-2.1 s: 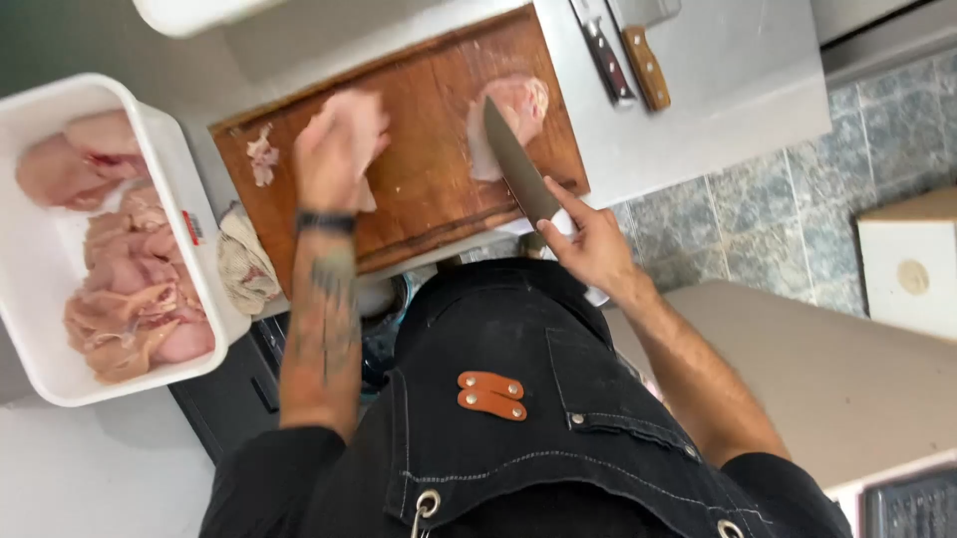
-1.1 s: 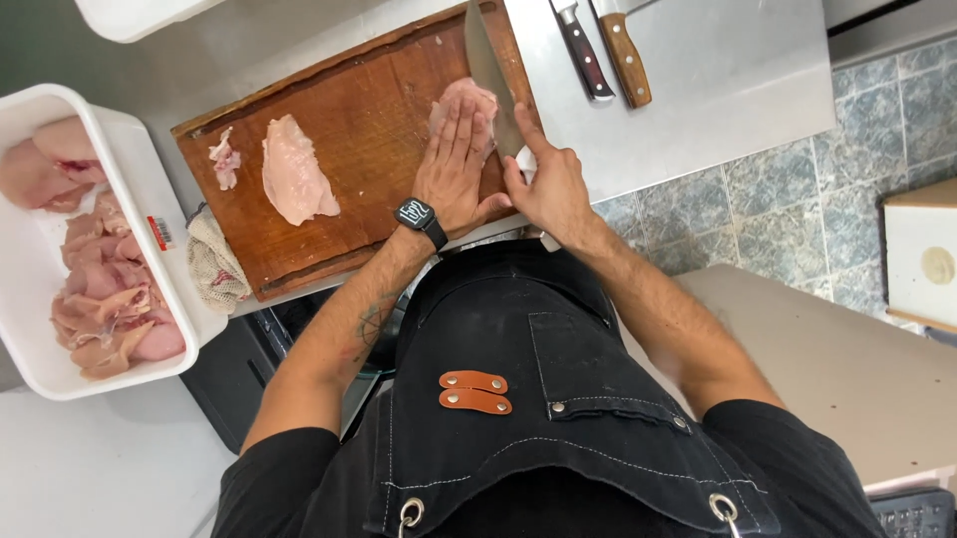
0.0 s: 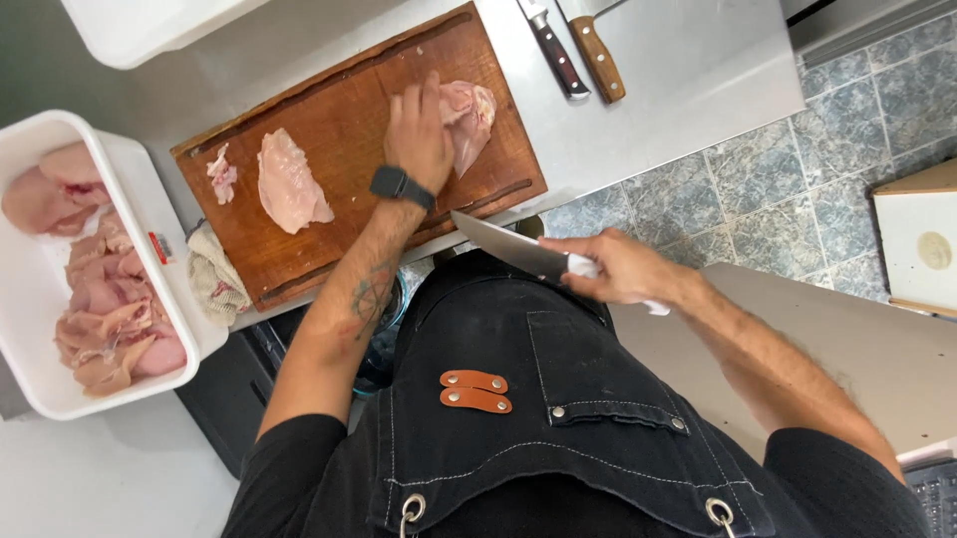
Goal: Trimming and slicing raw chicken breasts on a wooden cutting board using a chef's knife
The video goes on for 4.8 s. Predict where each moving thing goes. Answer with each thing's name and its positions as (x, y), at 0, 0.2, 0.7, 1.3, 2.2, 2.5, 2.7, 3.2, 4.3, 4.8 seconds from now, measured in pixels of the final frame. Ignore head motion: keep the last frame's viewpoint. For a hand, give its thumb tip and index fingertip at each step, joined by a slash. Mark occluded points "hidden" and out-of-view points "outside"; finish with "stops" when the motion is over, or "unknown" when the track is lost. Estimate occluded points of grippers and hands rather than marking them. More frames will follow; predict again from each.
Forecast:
white-handled chef's knife: (547, 262) (536, 203) (461, 126) (527, 212) (499, 108) (506, 138) (507, 152) (509, 195) (520, 195) (463, 150)
small raw chicken breast: (465, 120) (459, 123) (456, 119) (456, 120) (456, 120) (456, 120) (456, 120) (456, 120) (457, 150) (453, 153)
thin chicken slice: hidden hidden hidden (270, 128) (267, 161) stops
left hand: (435, 125)/(435, 74) (411, 100)/(427, 98) (415, 105)/(418, 96) (247, 110)/(233, 95) (510, 189)/(474, 104) (506, 191)/(472, 108) (504, 193)/(471, 108) (494, 207)/(474, 117) (447, 119)/(434, 127) (433, 129)/(431, 123)
right hand: (566, 283)/(538, 245) (551, 231)/(543, 181) (466, 151)/(469, 100) (549, 247)/(535, 201) (502, 137)/(506, 83) (511, 167)/(509, 114) (513, 181)/(512, 130) (516, 221)/(513, 171) (517, 220)/(531, 174) (463, 185)/(478, 134)

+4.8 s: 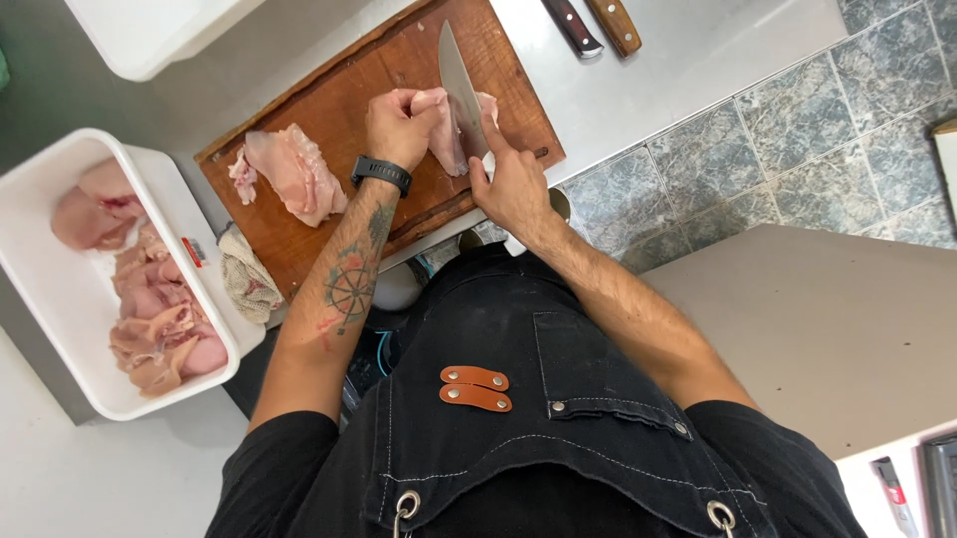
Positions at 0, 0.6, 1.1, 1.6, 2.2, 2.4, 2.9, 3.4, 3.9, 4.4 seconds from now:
white-handled chef's knife: (471, 127) (520, 239) (575, 153) (591, 163) (509, 139) (501, 151) (507, 187) (500, 211) (536, 275) (595, 65)
small raw chicken breast: (461, 130) (459, 128) (459, 128) (467, 136) (474, 139) (474, 139) (474, 139) (474, 139) (469, 143) (396, 144)
thin chicken slice: hidden (337, 130) (283, 174) stops
left hand: (438, 109)/(436, 103) (316, 115)/(307, 112) (397, 225)/(383, 207) (482, 146)/(481, 128) (482, 120)/(470, 67) (490, 121)/(476, 62) (489, 123)/(479, 63) (470, 135)/(485, 91) (468, 129)/(472, 110) (424, 136)/(416, 120)
right hand: (475, 163)/(485, 108) (542, 268)/(524, 215) (579, 196)/(594, 152) (600, 193)/(588, 183) (502, 167)/(530, 128) (493, 179)/(522, 136) (506, 212)/(521, 164) (516, 250)/(513, 205) (586, 328)/(549, 285) (618, 102)/(613, 65)

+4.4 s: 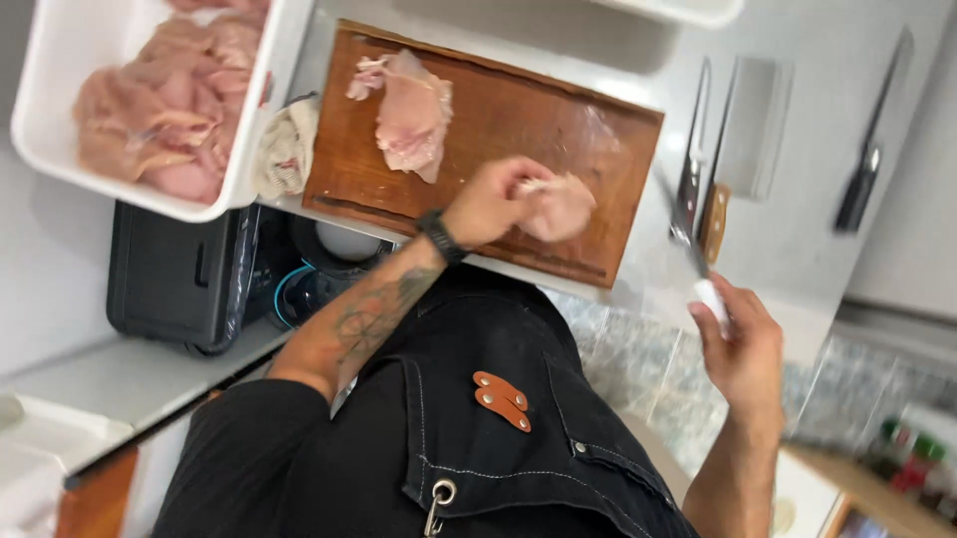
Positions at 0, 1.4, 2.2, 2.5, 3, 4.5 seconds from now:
white-handled chef's knife: (700, 269) outside (331, 200) (651, 235) (720, 231) (655, 230)
large raw chicken breast: hidden outside outside (259, 9) (617, 158) (594, 167)
left hand: (553, 201)/(552, 182) (249, 7)/outside outside (239, 39)/outside (590, 185)/(596, 147) (587, 161)/(594, 134)
right hand: (696, 306)/(708, 279) outside (272, 243)/(253, 144) (647, 289)/(618, 152) (717, 257)/(714, 257) (652, 254)/(661, 212)

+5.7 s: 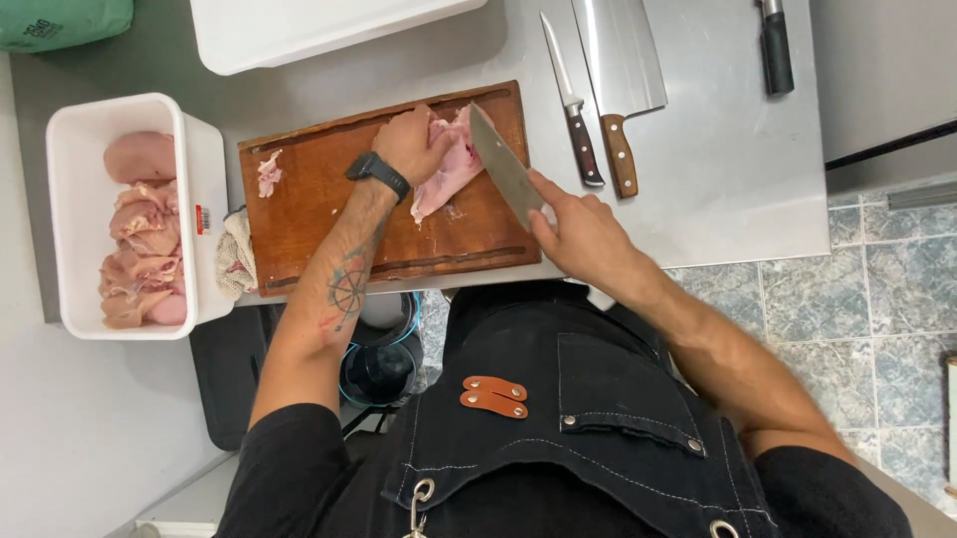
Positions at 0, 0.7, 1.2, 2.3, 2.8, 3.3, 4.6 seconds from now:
white-handled chef's knife: (526, 199) (494, 167) (485, 166) (389, 216) (412, 240) (400, 285) (387, 224)
chicken tenderloin strip: hidden (407, 194) (325, 274) (359, 204) (352, 201) (350, 202) (344, 200)
left hand: (451, 134)/(434, 124) (403, 177)/(398, 181) (292, 268)/(290, 268) (378, 244)/(376, 237) (364, 241)/(365, 236) (355, 242)/(354, 238) (358, 234)/(357, 227)
right hand: (534, 222)/(531, 178) (501, 191)/(496, 153) (485, 191)/(487, 149) (392, 242)/(391, 201) (413, 267)/(426, 250) (409, 325)/(411, 294) (404, 270)/(400, 247)

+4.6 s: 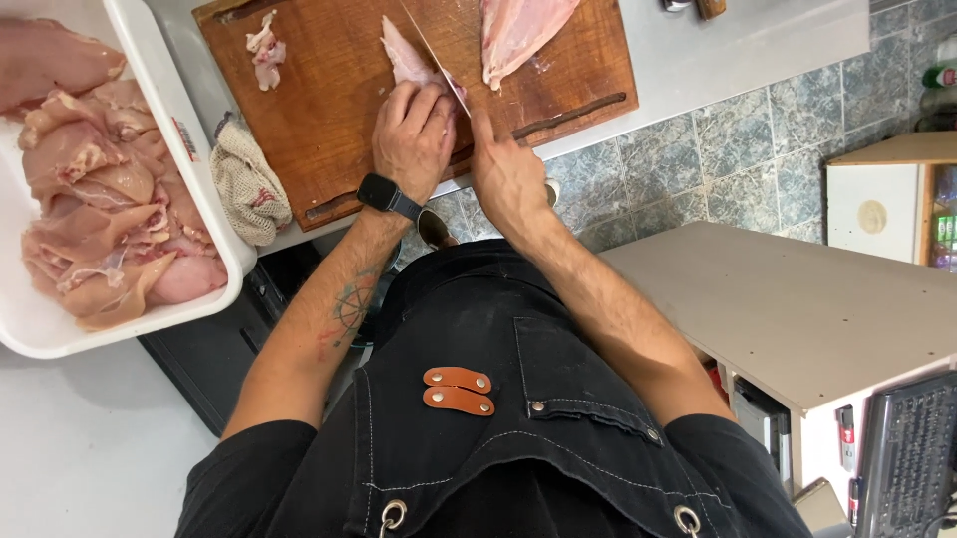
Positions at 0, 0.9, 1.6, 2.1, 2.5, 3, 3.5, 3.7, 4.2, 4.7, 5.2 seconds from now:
white-handled chef's knife: (459, 97) (468, 89) (476, 107) (480, 126) (538, 174) (599, 102) (540, 89) (469, 79) (467, 102) (505, 156) (516, 166)
chicken tenderloin strip: (414, 67) (407, 59) (418, 70) (414, 64) (419, 78) (421, 81) (421, 81) (421, 81) (421, 81) (421, 81) (423, 115)
tiny chicken trimming: hidden hidden hidden (486, 101) (486, 101) (471, 118) (294, 9) hidden hidden hidden hidden
left hand: (446, 110)/(447, 100) (459, 96)/(454, 88) (454, 104)/(451, 104) (454, 100)/(450, 96) (460, 112)/(448, 112) (491, 137)/(495, 119) (332, 66)/(318, 24) (444, 126)/(429, 95) (452, 103)/(395, 54) (447, 102)/(396, 52) (419, 102)/(401, 102)
right hand: (490, 153)/(482, 125) (491, 142)/(482, 84) (497, 155)/(495, 131) (515, 178)/(509, 160) (566, 206)/(567, 203) (605, 141)/(605, 111) (554, 108)/(543, 82) (480, 93)/(466, 43) (482, 124)/(466, 77) (518, 168)/(497, 127) (558, 209)/(526, 186)

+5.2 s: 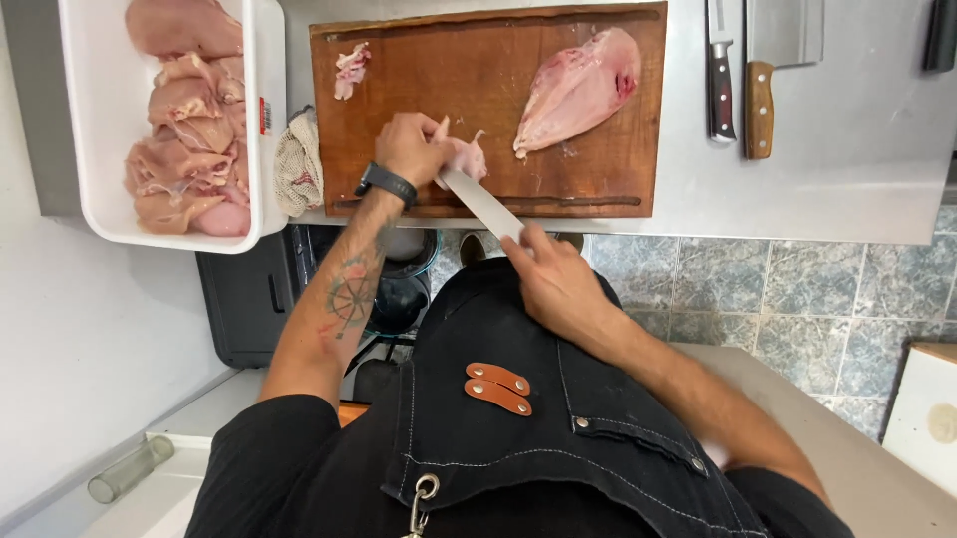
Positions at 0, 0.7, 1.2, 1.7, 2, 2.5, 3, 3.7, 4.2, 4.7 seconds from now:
white-handled chef's knife: (504, 224) (603, 252) (655, 258) (614, 116) (589, 143) (567, 220) (582, 181) (579, 111) (570, 171) (615, 262)
chicken tenderloin strip: (461, 154) (493, 204) (410, 63) (419, 91) stops
left hand: (458, 143)/(446, 138) (492, 218)/(497, 185) (414, 55)/(419, 38) (532, 183)/(524, 119) (555, 171)/(562, 81) (536, 136)/(555, 66) (517, 92)/(518, 82) (533, 117)/(547, 71) (534, 130)/(540, 78) (536, 130)/(543, 112)
right hand: (528, 274)/(506, 244) (623, 299)/(609, 271) (646, 284)/(656, 250) (607, 132)/(643, 74) (586, 153)/(605, 106) (566, 235)/(572, 182) (576, 199)/(598, 143) (572, 140)/(594, 71) (575, 190)/(582, 133) (609, 294)/(615, 238)

